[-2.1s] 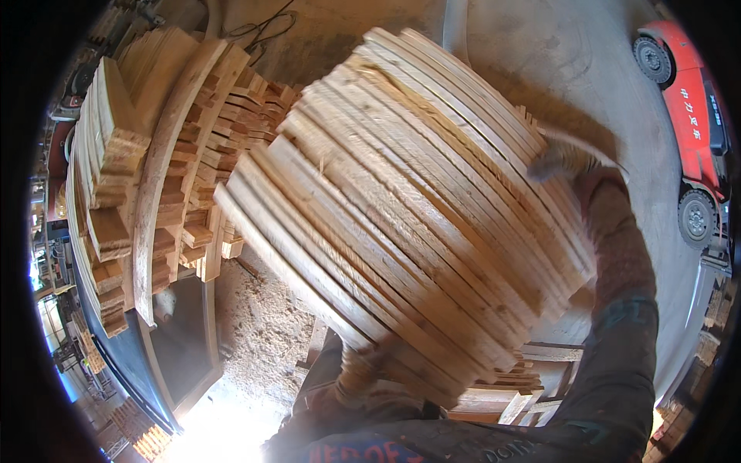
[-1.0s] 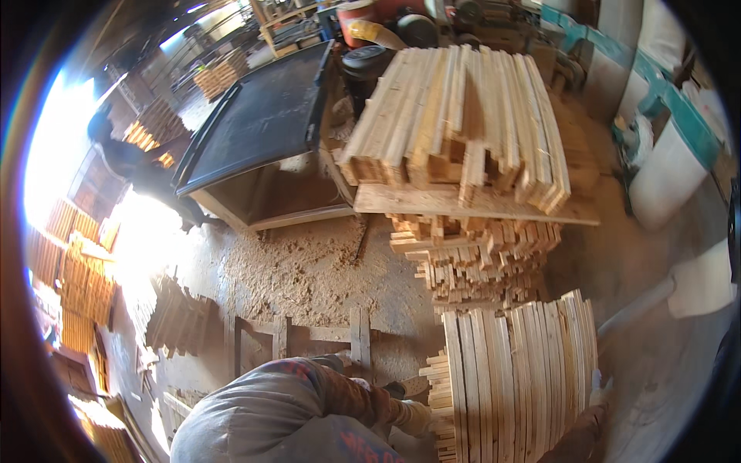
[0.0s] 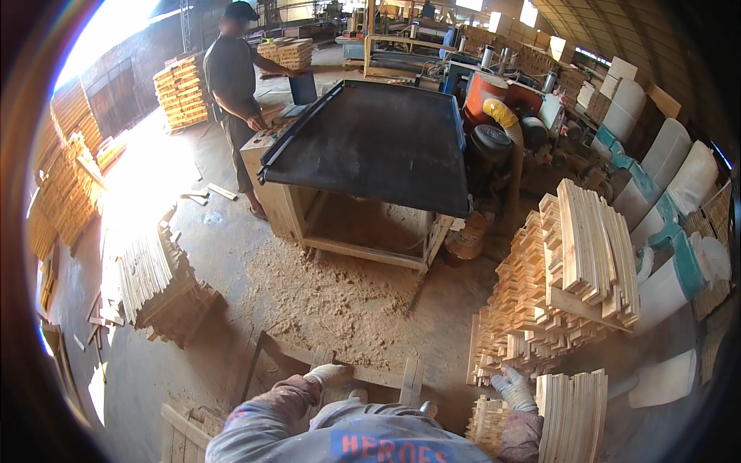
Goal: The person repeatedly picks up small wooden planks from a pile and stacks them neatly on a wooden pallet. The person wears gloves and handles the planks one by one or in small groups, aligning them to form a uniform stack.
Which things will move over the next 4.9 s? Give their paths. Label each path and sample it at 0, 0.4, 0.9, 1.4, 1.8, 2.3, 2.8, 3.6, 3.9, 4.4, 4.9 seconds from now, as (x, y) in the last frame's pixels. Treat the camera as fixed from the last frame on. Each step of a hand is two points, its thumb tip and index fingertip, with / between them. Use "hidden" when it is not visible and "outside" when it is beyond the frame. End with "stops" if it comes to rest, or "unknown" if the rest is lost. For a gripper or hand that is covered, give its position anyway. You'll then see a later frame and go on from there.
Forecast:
left hand: (351, 379)/(346, 374) (340, 392)/(333, 389) (302, 412)/(302, 413) (302, 385)/(301, 389) (310, 388)/(309, 389) (372, 353)/(362, 354) (342, 419)/(333, 412) (245, 391)/(246, 393) (255, 418)/(253, 421) (252, 397)/(252, 400) (258, 309)/(259, 311)
right hand: (493, 380)/(499, 371) (431, 262)/(442, 212) (318, 52)/(334, 31) (289, 73)/(308, 31) (431, 366)/(433, 357) (470, 363)/(473, 354) (457, 367)/(458, 355) (385, 338)/(393, 327) (410, 338)/(418, 336) (341, 259)/(349, 254) (335, 188)/(345, 184)

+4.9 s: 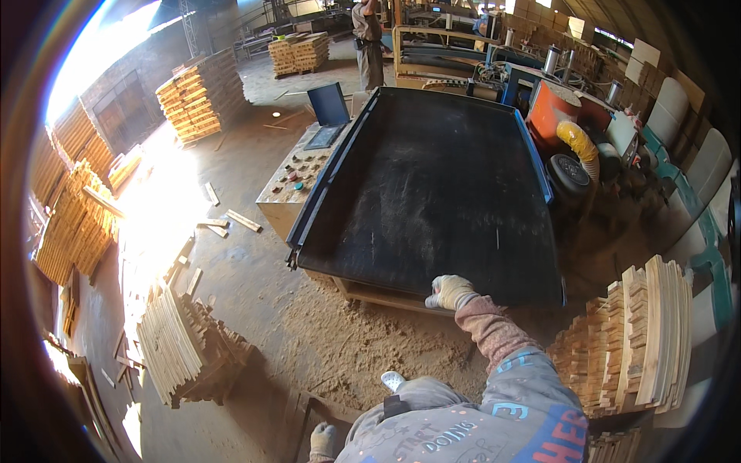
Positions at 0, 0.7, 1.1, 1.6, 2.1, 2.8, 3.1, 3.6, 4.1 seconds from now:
pale wooden plank: outside outside outside outside outside outside outside outside (255, 454)
left hand: (332, 426)/(332, 426) (329, 417)/(331, 417) (335, 402)/(333, 401) (335, 414)/(334, 413) (338, 425)/(334, 423) outside outside outside outside
right hand: (426, 303)/(437, 292) (424, 296)/(432, 293) (424, 294)/(432, 293) (423, 294)/(431, 294) (358, 325)/(361, 318) (331, 367)/(334, 363) (300, 439)/(302, 435) outside outside

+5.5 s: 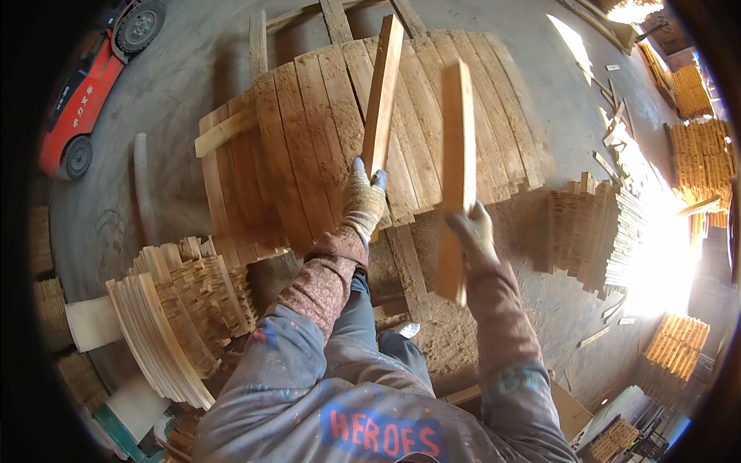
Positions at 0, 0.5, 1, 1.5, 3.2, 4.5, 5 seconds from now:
pale wooden plank: (457, 174) (411, 119) (384, 133) (428, 131) (455, 102) (475, 74) (484, 98)
reddish wooden plank: (381, 110) (394, 120) (404, 109) (431, 113) (503, 114) (517, 106) (519, 100)
dusty wooden plank: hidden hidden (527, 100) (527, 100) (528, 117) hidden hidden
left hand: (381, 169)/(362, 160) (385, 164)/(387, 161) (381, 152)/(404, 158) (445, 179)/(427, 166) (457, 161)/(445, 150) (437, 114)/(463, 126) (497, 171)/(478, 154)
right hand: (451, 215)/(455, 201) (395, 151)/(423, 142) (403, 143)/(426, 140) (564, 121)/(555, 125) (543, 141)/(542, 130) (504, 156)/(495, 143) (479, 143)/(468, 146)

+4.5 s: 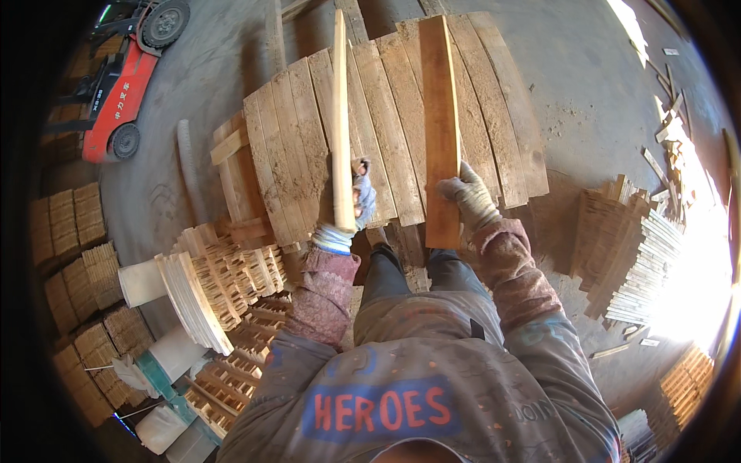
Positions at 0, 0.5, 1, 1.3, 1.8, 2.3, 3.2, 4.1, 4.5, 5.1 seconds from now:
pale wooden plank: (342, 127) (409, 120) (482, 116) hidden hidden hidden hidden hidden hidden hidden
reddish wooden plank: (441, 131) (429, 131) (429, 131) (413, 119) (269, 168) (205, 191) stops
small bunch of wooden planks: hidden hidden hidden hidden hidden (294, 152) (284, 164) (273, 172) (267, 178) (267, 177)
left hand: (336, 160)/(361, 171) (425, 202)/(413, 179) (411, 201)/(395, 187) (461, 193)/(420, 152) (308, 193)/(305, 192) (260, 196)/(244, 183) (258, 204)/(263, 190) (247, 205)/(252, 200) (275, 203)/(264, 191) (240, 196)/(222, 190)
right hand: (440, 183)/(438, 164) (411, 169)/(409, 167) (482, 172)/(485, 167) (677, 157)/(666, 150) (447, 204)/(450, 196) (309, 205)/(317, 195) (277, 167)/(285, 151) (271, 181)/(277, 172) (264, 180)/(282, 162) (263, 187)/(275, 163)

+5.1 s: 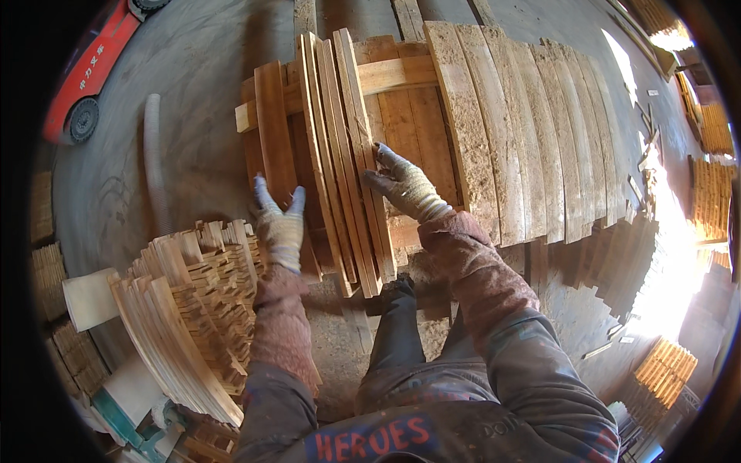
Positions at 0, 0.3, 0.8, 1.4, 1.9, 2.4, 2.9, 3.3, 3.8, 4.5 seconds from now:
reddish wooden plank: (277, 150) (298, 160) hidden hidden hidden hidden hidden hidden hidden hidden
bundle of wooden planks: (345, 162) (342, 165) (335, 153) (340, 161) (345, 141) (417, 131) (430, 136) stops
bundle of wooden planks: hidden hidden hidden hidden hidden (517, 134) (516, 124) (543, 126) (573, 131) (552, 127)
dusty wooden plank: hidden hidden hidden hidden hidden (630, 140) (610, 131) (654, 122) hidden hidden
left hand: (298, 188)/(261, 174) (319, 182)/(292, 173) (393, 182)/(327, 133) (409, 187)/(353, 144) (401, 177)/(356, 137) (405, 137)/(376, 116) (509, 129)/(492, 124) (539, 137)/(510, 129) (566, 133)/(540, 128) (547, 140)/(494, 116)
right hand: (364, 177)/(375, 144) (357, 175)/(378, 152) (450, 140)/(470, 112) (475, 133)/(497, 103) (399, 142)/(414, 132) (437, 136)/(434, 131) (600, 135)/(607, 134) (652, 142)/(659, 134) (601, 136)/(598, 138) (588, 163)/(589, 146)

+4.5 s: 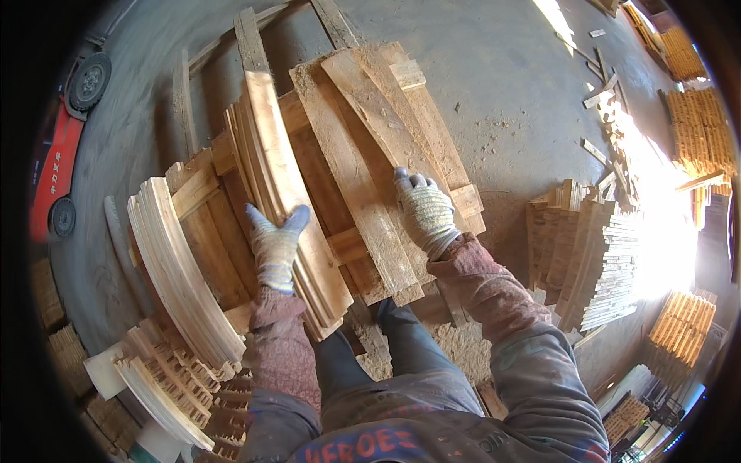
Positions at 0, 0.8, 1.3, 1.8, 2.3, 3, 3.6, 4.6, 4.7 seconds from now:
bundle of wooden planks: (284, 206) (284, 213) (288, 215) (286, 207) (286, 207) (301, 216) (287, 216) (258, 204) (258, 204)
rough wooden plank: (388, 127) (648, 84) hidden hidden hidden hidden hidden hidden hidden
cracked wooden plank: hidden hidden hidden (257, 233) (287, 211) hidden hidden hidden hidden
left hand: (306, 210)/(250, 207) (313, 209)/(243, 202) (279, 218)/(271, 211) (236, 221)/(240, 214) (234, 221)/(233, 212) (285, 234)/(279, 225) (285, 226)/(277, 224) (222, 246)/(226, 249) (225, 245)/(230, 246)
right hand: (400, 202)/(399, 175) (514, 128)/(530, 104) (407, 167)/(436, 132) (276, 276)/(297, 227) (321, 230)/(318, 222) (553, 124)/(551, 121) (312, 273)/(332, 217) (278, 279)/(297, 232) (272, 291)/(287, 247)

